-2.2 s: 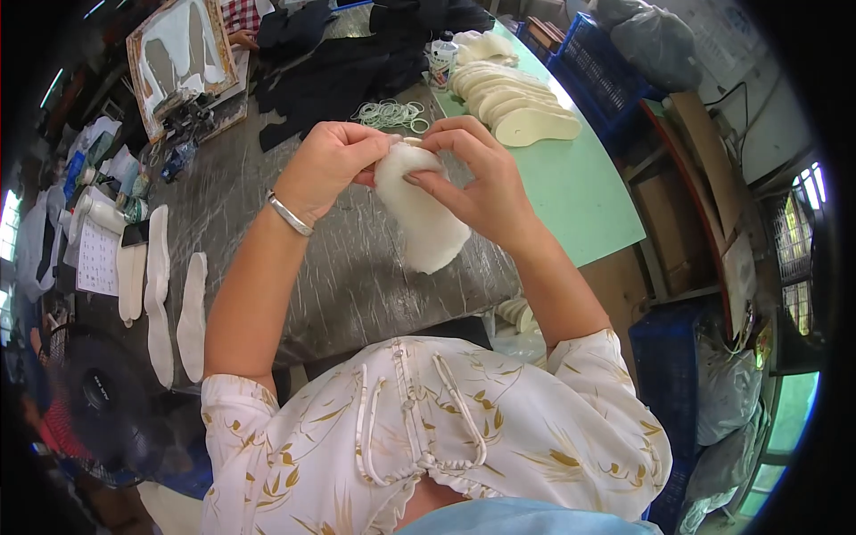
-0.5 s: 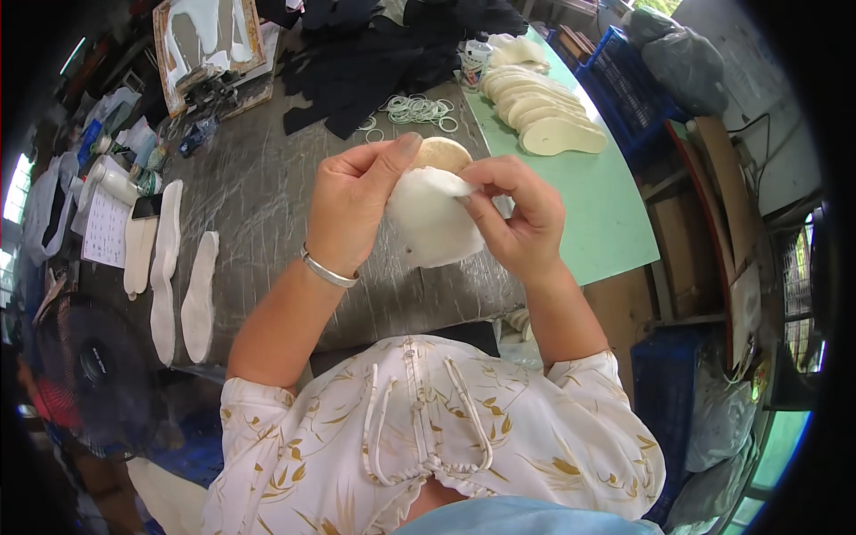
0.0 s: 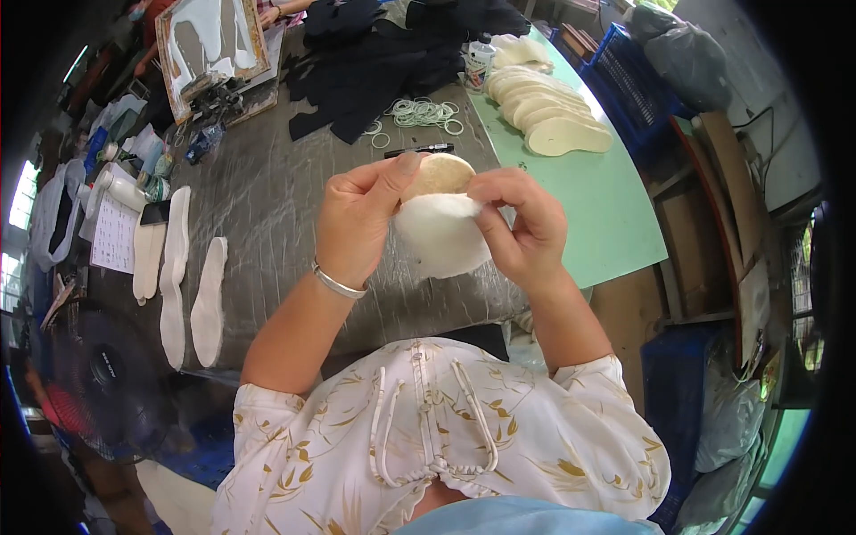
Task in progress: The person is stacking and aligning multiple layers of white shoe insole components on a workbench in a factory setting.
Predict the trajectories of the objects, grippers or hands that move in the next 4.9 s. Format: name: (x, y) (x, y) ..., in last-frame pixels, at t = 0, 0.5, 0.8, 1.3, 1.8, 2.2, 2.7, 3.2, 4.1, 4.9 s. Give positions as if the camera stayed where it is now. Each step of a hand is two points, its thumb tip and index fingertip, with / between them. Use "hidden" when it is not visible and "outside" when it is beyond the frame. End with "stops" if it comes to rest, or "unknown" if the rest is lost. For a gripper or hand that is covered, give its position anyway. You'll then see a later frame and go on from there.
cream foam insole with white fleece layer: (440, 218) (437, 222) (440, 226) (433, 215) (430, 214) (427, 218) (434, 231) (419, 217) (418, 232) (411, 223)
left hand: (405, 158)/(424, 158) (405, 164)/(429, 165) (422, 175)/(439, 166) (433, 193)/(433, 160) (425, 194)/(432, 159) (434, 204)/(435, 161) (417, 193)/(427, 169) (380, 189)/(390, 173) (377, 250)/(370, 169) (339, 198)/(348, 170)
right hand: (476, 204)/(476, 195) (474, 195)/(471, 184) (468, 196)/(468, 181) (465, 171)/(462, 173) (444, 169)/(453, 178) (452, 183)/(455, 178) (439, 200)/(453, 185) (442, 213)/(444, 194) (443, 206)/(450, 206) (439, 222)/(451, 220)

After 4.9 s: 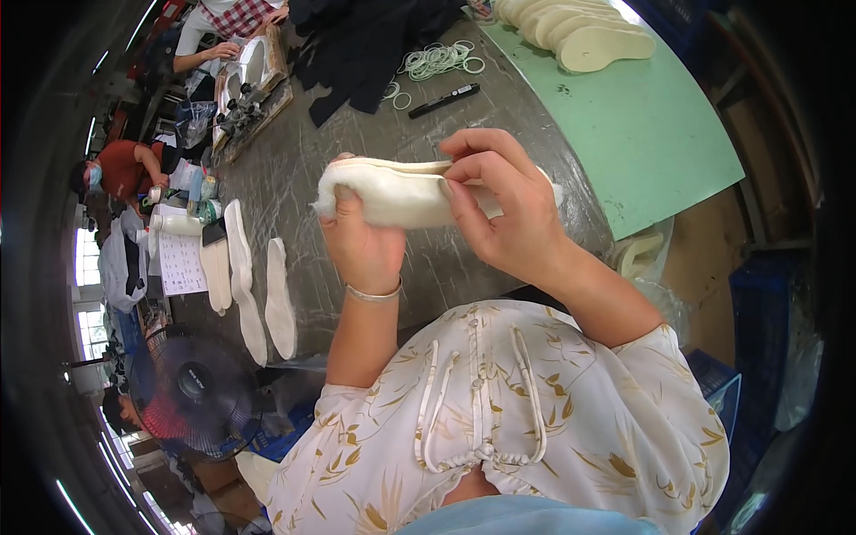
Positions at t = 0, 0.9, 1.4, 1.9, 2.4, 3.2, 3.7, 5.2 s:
cream foam insole with white fleece layer: (421, 194) (421, 189) (412, 193) (415, 191) (405, 192) (422, 204) (433, 192) (394, 247)
left hand: (335, 191)/(343, 155) (317, 190)/(320, 162) (316, 196)/(312, 168) (290, 198)/(289, 170) (316, 196)/(316, 167) (387, 170)/(382, 127) (417, 206)/(417, 183) (381, 259)/(365, 238)
right hand: (453, 186)/(463, 181) (482, 187)/(483, 159) (488, 183)/(479, 164) (505, 192)/(500, 167) (470, 191)/(466, 161) (424, 166)/(417, 148) (513, 149)/(490, 130) (436, 229)/(434, 224)

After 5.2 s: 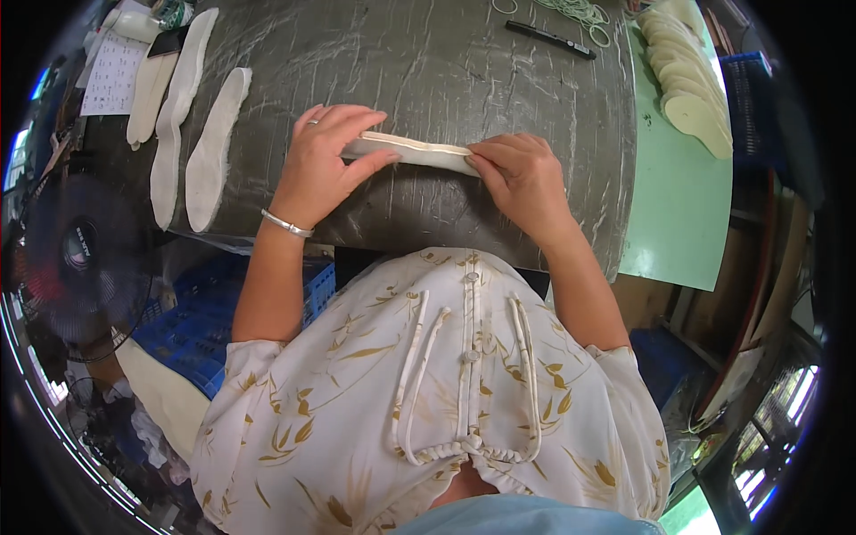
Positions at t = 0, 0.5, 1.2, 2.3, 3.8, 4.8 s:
cream foam insole with white fleece layer: (415, 152) (389, 147) (422, 138) (469, 168) (519, 108) (499, 122)
left hand: (390, 159)/(382, 123) (365, 163)/(357, 114) (334, 140)/(338, 124) (325, 149)/(340, 138) (384, 75)/(409, 27) (369, 48)/(387, 39)
right hand: (477, 161)/(476, 154) (471, 152)/(467, 145) (542, 170)/(543, 147) (549, 193)/(541, 173) (563, 194)/(594, 135) (525, 210)/(548, 165)

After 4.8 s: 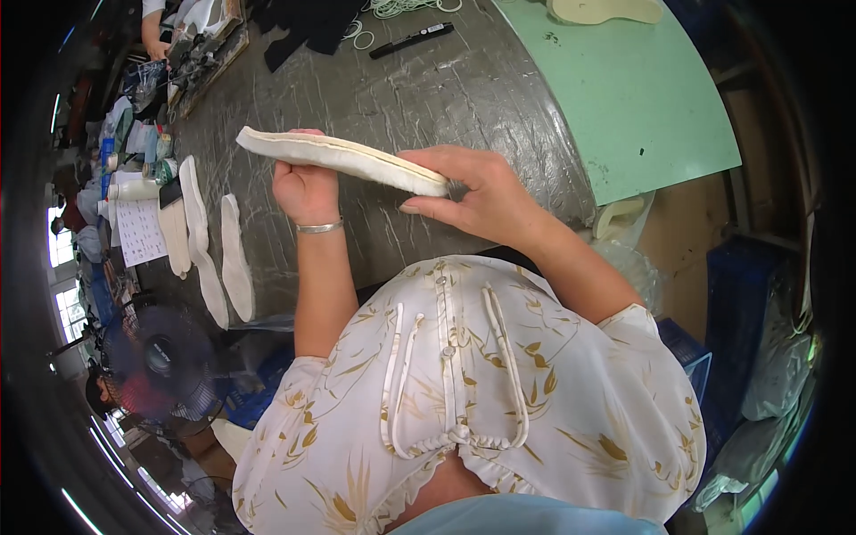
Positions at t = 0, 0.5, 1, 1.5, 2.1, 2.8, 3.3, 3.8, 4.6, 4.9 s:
cream foam insole with white fleece layer: (345, 156) (348, 151) (349, 154) (348, 143) (661, 68) (609, 25) (601, 12) stops
white fleece insole: (235, 259) (235, 259) (235, 259) (235, 259) (235, 259) (235, 259) (235, 259) (232, 251) (258, 253) (277, 219)
left hand: (277, 149)/(280, 138) (285, 146)/(292, 135) (286, 143)/(287, 135) (297, 139)/(308, 125) (369, 146)/(376, 129) (357, 184)/(363, 171) (300, 175)/(313, 182) (246, 273)/(224, 280) (237, 311)/(233, 310) (274, 285)/(278, 277)
right hand: (412, 204)/(406, 158) (421, 179)/(413, 148) (412, 189)/(415, 146) (415, 162)/(412, 138) (669, 62)/(674, 62) (601, 34)/(603, 33) (543, 40)/(537, 33) (387, 165)/(376, 150) (248, 187)/(256, 183) (263, 146)/(269, 144)

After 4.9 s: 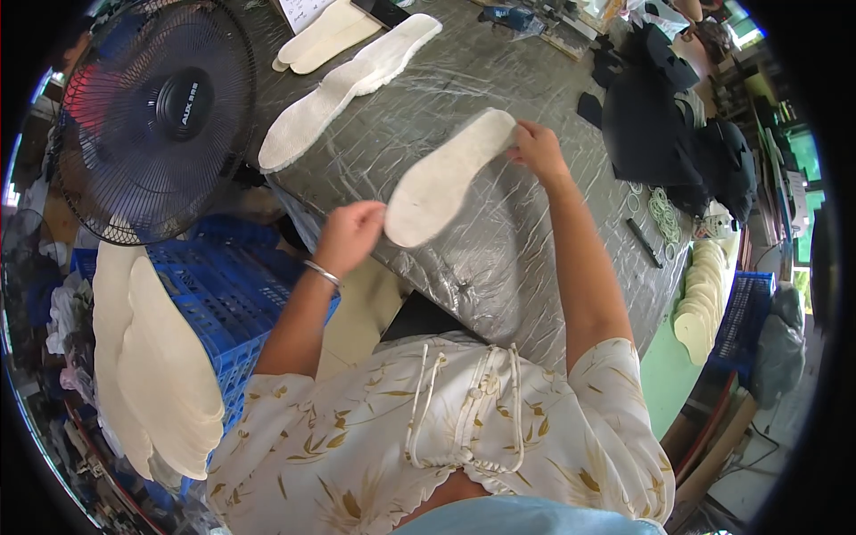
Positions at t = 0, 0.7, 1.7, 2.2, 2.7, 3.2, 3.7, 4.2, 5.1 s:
white fleece insole: (448, 178) (497, 200) (580, 293) (580, 293) (580, 293) (580, 293) (580, 293) (595, 292) (625, 290)
white fleece insole: (309, 116) (309, 116) (309, 116) (311, 114) (370, 165) (426, 191) stops
white fleece insole: (397, 48) (397, 48) (397, 48) (397, 48) (394, 58) (386, 86) stops
left hand: (382, 218)/(385, 212) (463, 136)/(460, 117) (423, 114)/(418, 96) (311, 76)/(299, 77) (350, 164)/(356, 162) (428, 245)/(419, 254) (520, 280)/(538, 272) (534, 268)/(535, 263) (357, 117)/(353, 123)
right hand: (517, 131)/(511, 130) (482, 261)/(517, 206) (655, 343)/(662, 322) (566, 277)/(567, 255) (510, 253)/(511, 238) (528, 293)/(525, 282) (544, 292)/(537, 287) (635, 318)/(642, 312) (471, 291)/(479, 280)

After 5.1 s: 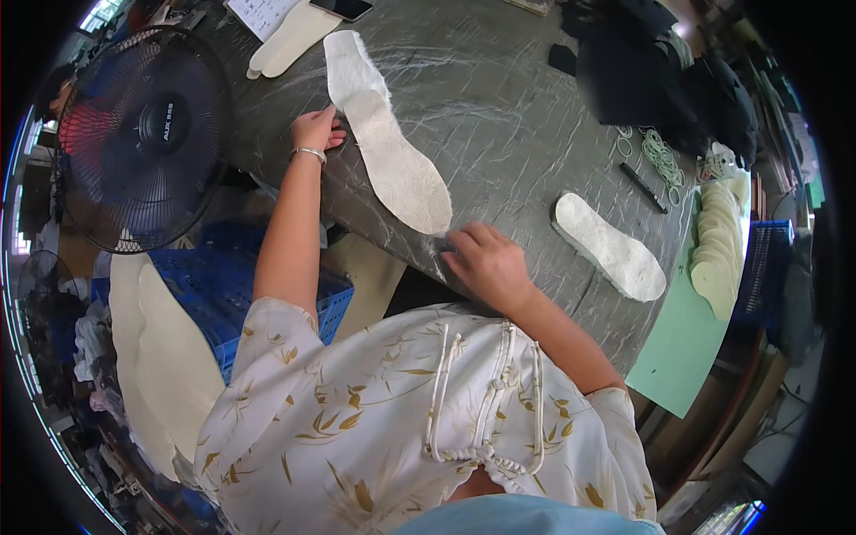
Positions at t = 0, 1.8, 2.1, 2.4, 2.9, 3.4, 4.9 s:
white fleece insole: (396, 166) (489, 247) (502, 251) (553, 278) (533, 270) (573, 284) (573, 284)
white fleece insole: (352, 67) (352, 67) (352, 67) (352, 67) (352, 67) (362, 85) (400, 160)
left hand: (331, 107)/(330, 114) (402, 197)/(399, 184) (409, 203)/(410, 197) (488, 245)/(491, 238) (423, 202)/(423, 194) (365, 130)/(364, 127) (230, 382)/(213, 382)
right hand: (457, 255)/(462, 242) (600, 258)/(590, 252) (573, 285)/(568, 287) (627, 308)/(620, 308) (610, 302)/(602, 307) (652, 324)/(650, 315) (584, 279)/(578, 259)

